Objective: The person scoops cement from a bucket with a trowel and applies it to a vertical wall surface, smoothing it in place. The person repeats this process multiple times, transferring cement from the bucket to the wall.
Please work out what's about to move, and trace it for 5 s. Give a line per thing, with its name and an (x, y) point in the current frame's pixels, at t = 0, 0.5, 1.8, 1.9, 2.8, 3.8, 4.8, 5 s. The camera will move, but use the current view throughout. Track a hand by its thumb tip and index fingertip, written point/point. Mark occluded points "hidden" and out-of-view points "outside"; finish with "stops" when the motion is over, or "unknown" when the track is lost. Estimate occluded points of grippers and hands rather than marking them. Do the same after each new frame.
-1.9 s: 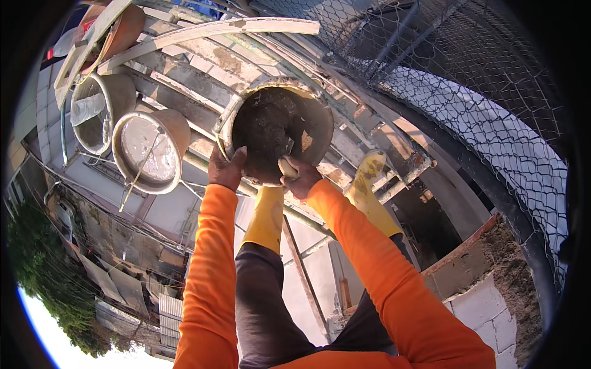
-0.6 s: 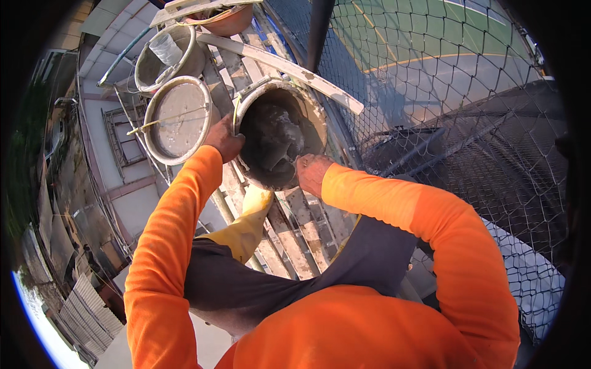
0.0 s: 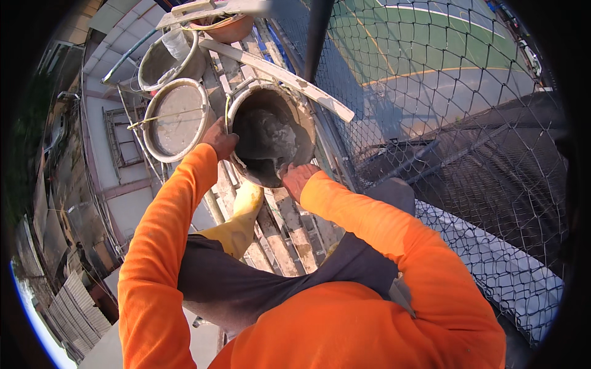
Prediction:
cement-stained bucket with yellow handle: (271, 135) (266, 143) (264, 136) (261, 136) (260, 128) (251, 146) (258, 144) (260, 140)
wooden-handled trowel: (279, 166) (288, 149) (279, 149) (280, 154) (264, 144) (183, 102) (182, 125) (187, 127)
left hand: (233, 134)/(232, 118) (239, 147)/(232, 135) (234, 136)/(231, 127) (231, 135)/(229, 126) (236, 146)/(225, 122) (232, 171)/(223, 159) (243, 159)/(227, 147) (244, 160)/(228, 146)
right hand: (293, 183)/(287, 170) (300, 155)/(303, 149) (284, 147)/(292, 146) (285, 153)/(291, 150) (283, 159)/(274, 147) (194, 103)/(195, 96) (186, 136)/(194, 128) (190, 142)/(200, 136)

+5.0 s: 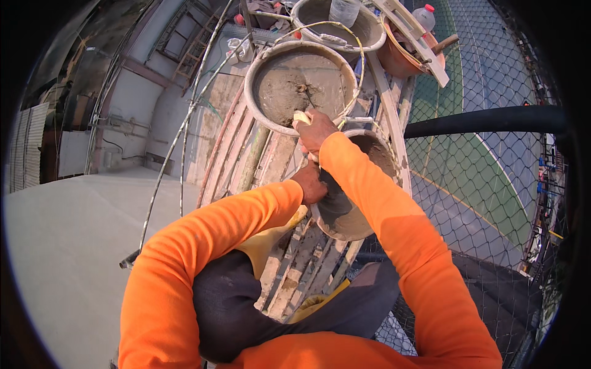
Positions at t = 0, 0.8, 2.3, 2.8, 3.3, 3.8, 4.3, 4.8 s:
cement-stained bucket with yellow handle: (356, 187) (338, 185) (348, 182) (348, 182) (348, 182) (348, 182) (348, 182) (352, 186)
wooden-handled trowel: (303, 103) (346, 120) (361, 203) (359, 202) (364, 195) (355, 208) (362, 186) (362, 199)
thin piece of wire: hidden hidden (332, 130) outside hidden hidden hidden hidden
left hand: (326, 188)/(315, 156) (304, 184)/(305, 163) (328, 123)/(332, 115) (111, 1)/outside (153, 258)/(145, 259) (304, 192)/(290, 170) (309, 192)/(299, 179) (314, 178)/(315, 174)
right hand: (294, 122)/(301, 122) (358, 160)/(351, 144) (362, 239)/(369, 224) (363, 235)/(369, 219) (378, 230)/(381, 211) (366, 238)/(368, 221) (382, 199)/(385, 196) (376, 218)/(374, 201)

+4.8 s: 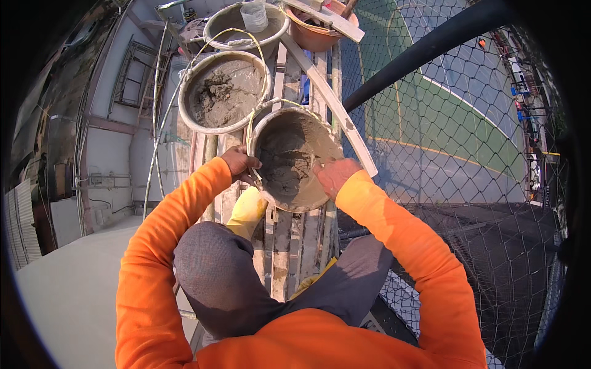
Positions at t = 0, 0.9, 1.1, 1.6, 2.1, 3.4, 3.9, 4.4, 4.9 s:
cement-stained bucket with yellow handle: (295, 159) (491, 368) hidden hidden hidden hidden outside outside outside
wooden-handled trowel: (309, 168) (442, 359) outside outside outside hidden hidden hidden hidden
left hand: (259, 164)/(260, 161) outside/(459, 330) unknown
right hand: (328, 181)/(322, 166) outside outside outside outside unknown

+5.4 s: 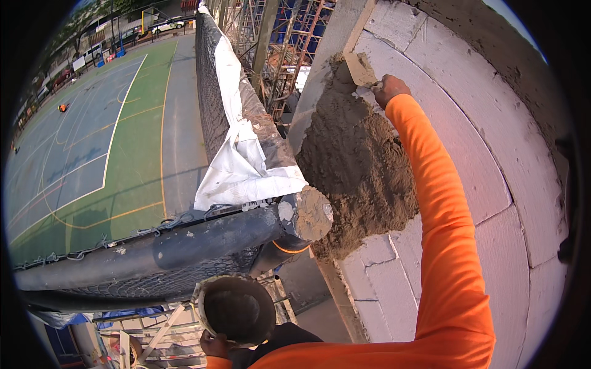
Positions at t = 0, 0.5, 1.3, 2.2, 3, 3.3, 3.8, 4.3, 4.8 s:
cement-stained bucket with yellow handle: (235, 311) (226, 316) (224, 321) (224, 320) (228, 324) (232, 319) (241, 319) (230, 327) (239, 333)
wooden-handled trowel: (364, 75) (365, 106) (337, 51) (342, 119) (345, 57) (373, 109) (248, 320) (251, 327) (250, 340)
left hand: (222, 335)/(219, 328) (212, 338)/(209, 332) (215, 347)/(211, 344) (212, 343)/(209, 337) (218, 348)/(212, 343) (219, 340)/(217, 335) (219, 334)/(216, 329) (208, 342)/(208, 334) (212, 346)/(213, 336)
right hand: (373, 88)/(384, 86) (372, 105)/(371, 113) (352, 56)/(354, 51) (354, 133)/(358, 133) (352, 61)/(364, 65) (398, 154)/(399, 148) (261, 331)/(263, 328) (266, 338)/(272, 333) (261, 355)/(266, 346)

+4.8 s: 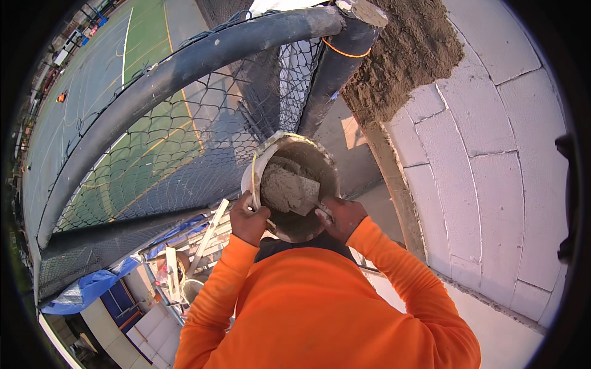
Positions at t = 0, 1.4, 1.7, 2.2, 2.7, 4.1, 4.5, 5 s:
cement-stained bucket with yellow handle: (293, 188) (282, 177) (293, 170) (289, 182) (289, 186) (299, 177) (291, 187) (282, 189)
wooden-handled trowel: (305, 197) outside (385, 142) (299, 193) (343, 161) (312, 182) (303, 196) (412, 62)
left hand: (264, 209)/(265, 197) (264, 204)/(262, 198) (272, 194)/(271, 188) (264, 203)/(261, 189) (263, 206)/(263, 197) (272, 198)/(268, 180) (265, 210)/(265, 202) (256, 209)/(255, 202)
right hand: (318, 214)/(322, 205) (441, 1)/(436, 4) (404, 155)/(406, 152) (312, 206)/(317, 198) (369, 180)/(376, 169) (330, 196)/(333, 188) (322, 210)/(327, 202) (445, 104)/(445, 105)

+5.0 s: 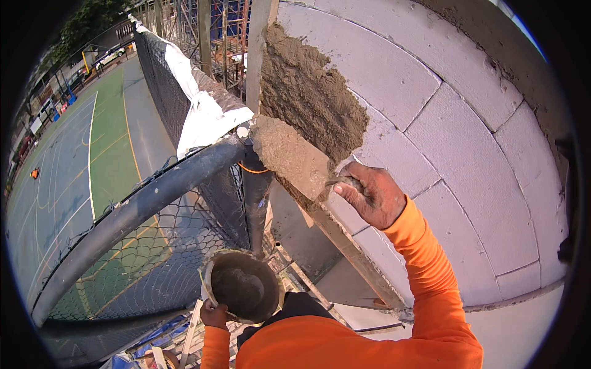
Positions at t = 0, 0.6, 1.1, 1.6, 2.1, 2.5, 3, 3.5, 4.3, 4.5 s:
cement-stained bucket with yellow handle: (242, 286) (244, 278) (245, 281) (234, 290) (225, 297) (230, 289) (234, 290) (230, 297) (232, 284) (234, 287)
wooden-handled trowel: (305, 164) (343, 106) (318, 89) (337, 74) (314, 89) (286, 96) (297, 64) (261, 33) (279, 278) (258, 275)
left hand: (223, 306)/(221, 301) (229, 300)/(226, 294) (231, 303)/(229, 299) (223, 311)/(220, 309) (218, 321)/(214, 319) (225, 317)/(220, 314) (226, 316)/(222, 312) (223, 322)/(219, 318) (224, 307)/(221, 301) (223, 311)/(216, 302)
right hand: (338, 190)/(344, 187) (360, 117)/(359, 124) (332, 96)/(340, 96) (358, 85)/(366, 80) (312, 91)/(312, 96) (296, 96)/(304, 94) (313, 64)/(320, 63) (287, 34)/(291, 41) (300, 276)/(310, 274) (277, 281)/(281, 278)

